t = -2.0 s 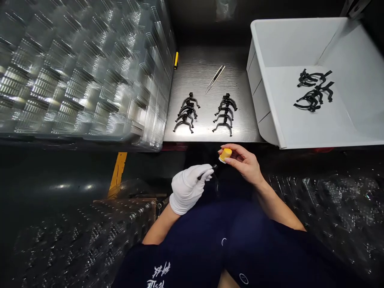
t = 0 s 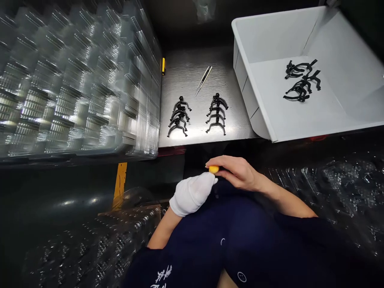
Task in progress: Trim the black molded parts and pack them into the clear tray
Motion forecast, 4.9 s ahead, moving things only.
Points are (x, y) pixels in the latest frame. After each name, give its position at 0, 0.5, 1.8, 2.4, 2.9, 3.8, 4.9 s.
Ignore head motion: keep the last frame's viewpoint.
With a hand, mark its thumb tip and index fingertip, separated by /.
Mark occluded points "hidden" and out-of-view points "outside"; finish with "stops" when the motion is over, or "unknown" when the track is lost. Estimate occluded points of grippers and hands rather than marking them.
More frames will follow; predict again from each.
yellow trimming tool: (213, 169) (217, 156) (215, 155) (215, 157) (215, 159) (211, 165) (212, 167)
black curved molded part: (215, 180) (209, 170) (208, 171) (207, 171) (207, 173) (206, 177) (202, 175)
left hand: (208, 185)/(215, 177) (203, 176)/(207, 172) (199, 172)/(200, 170) (199, 175)/(201, 172) (199, 175)/(200, 172) (208, 172)/(208, 169) (197, 172)/(197, 171)
right hand: (218, 167)/(209, 162) (218, 162)/(210, 156) (215, 159)/(210, 151) (215, 161)/(211, 154) (214, 163)/(209, 154) (213, 165)/(205, 155) (213, 171)/(209, 161)

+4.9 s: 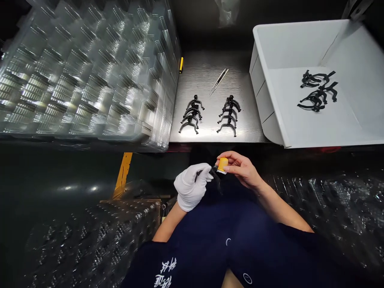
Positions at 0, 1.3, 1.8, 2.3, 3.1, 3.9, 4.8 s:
yellow trimming tool: (223, 165) hidden hidden hidden (334, 128) (233, 153) (232, 151)
black curved molded part: (310, 106) (310, 106) (310, 106) (310, 106) (298, 118) (218, 168) (223, 165)
left hand: (209, 167)/(209, 166) (221, 166)/(216, 155) (227, 165)/(219, 154) (224, 165)/(218, 155) (228, 167)/(230, 156) (214, 168)/(213, 166) (215, 170)/(221, 167)

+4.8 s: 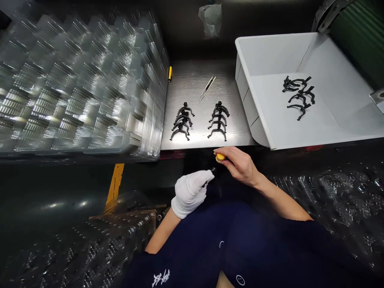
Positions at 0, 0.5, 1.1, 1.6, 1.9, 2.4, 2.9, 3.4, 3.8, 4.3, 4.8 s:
yellow trimming tool: (220, 157) (219, 161) (205, 173) (217, 159) (218, 158) (213, 167) (212, 169) (217, 162) (222, 158) (228, 176) (228, 174)
black curved molded part: (213, 170) (209, 173) (200, 176) (201, 168) (200, 167) (204, 172) (210, 177) (207, 169) (206, 171) (207, 170) (209, 168)
left hand: (206, 176)/(211, 173) (204, 175)/(205, 173) (197, 174)/(195, 172) (193, 163)/(192, 165) (193, 161)/(194, 164) (205, 171)/(204, 169) (202, 184)/(216, 177) (202, 170)/(200, 168) (200, 169)/(198, 167) (206, 173)/(202, 161) (205, 182)/(207, 165)
right hand: (220, 164)/(210, 158) (216, 164)/(210, 158) (208, 170)/(201, 164) (214, 162)/(210, 154) (215, 161)/(211, 153) (216, 166)/(209, 160) (214, 166)/(205, 159) (216, 164)/(210, 156) (222, 161)/(218, 155) (214, 179)/(216, 181) (215, 179)/(217, 180)

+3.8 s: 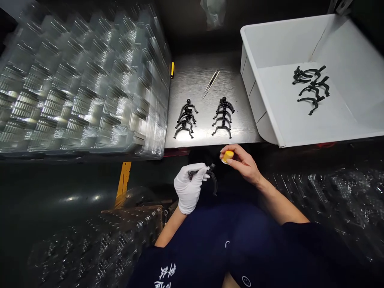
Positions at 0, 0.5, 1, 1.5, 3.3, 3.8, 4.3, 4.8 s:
yellow trimming tool: (227, 156) (234, 174) (233, 173) (235, 165) (218, 159) (220, 155) (219, 162) (212, 159)
black curved molded part: (211, 170) (212, 168) (214, 166) (196, 114) (187, 96) stops
black curved molded part: (312, 102) (312, 102) (312, 102) (312, 102) (211, 166) (214, 167) (201, 168) (206, 156)
left hand: (204, 167)/(202, 165) (211, 171)/(207, 159) (210, 181)/(211, 164) (188, 118)/(190, 116) (196, 173)/(199, 168) (210, 167)/(211, 165) (195, 165)/(197, 160) (202, 146)/(205, 143)
right hand: (227, 160)/(223, 153) (219, 178)/(221, 179) (220, 177)/(222, 179) (222, 164)/(219, 159) (192, 179)/(185, 174) (222, 159)/(215, 154) (219, 164)/(214, 160) (211, 161)/(207, 157)

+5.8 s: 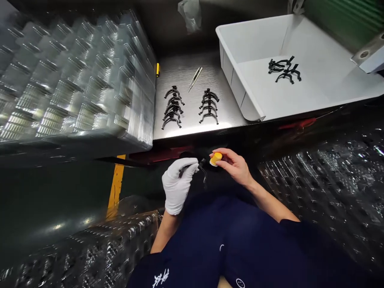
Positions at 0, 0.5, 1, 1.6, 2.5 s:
yellow trimming tool: (215, 158) (210, 143) (207, 147) (205, 137) (204, 132)
black curved molded part: (200, 166) (203, 157) (199, 156) (200, 147) (199, 140)
left hand: (195, 164)/(194, 162) (194, 164)/(203, 160) (193, 161)/(199, 156) (192, 159)/(204, 151) (192, 138)/(192, 139)
right hand: (215, 163)/(212, 153) (209, 146)/(202, 139) (208, 151)/(203, 142) (206, 139)/(197, 132) (208, 135)/(202, 128)

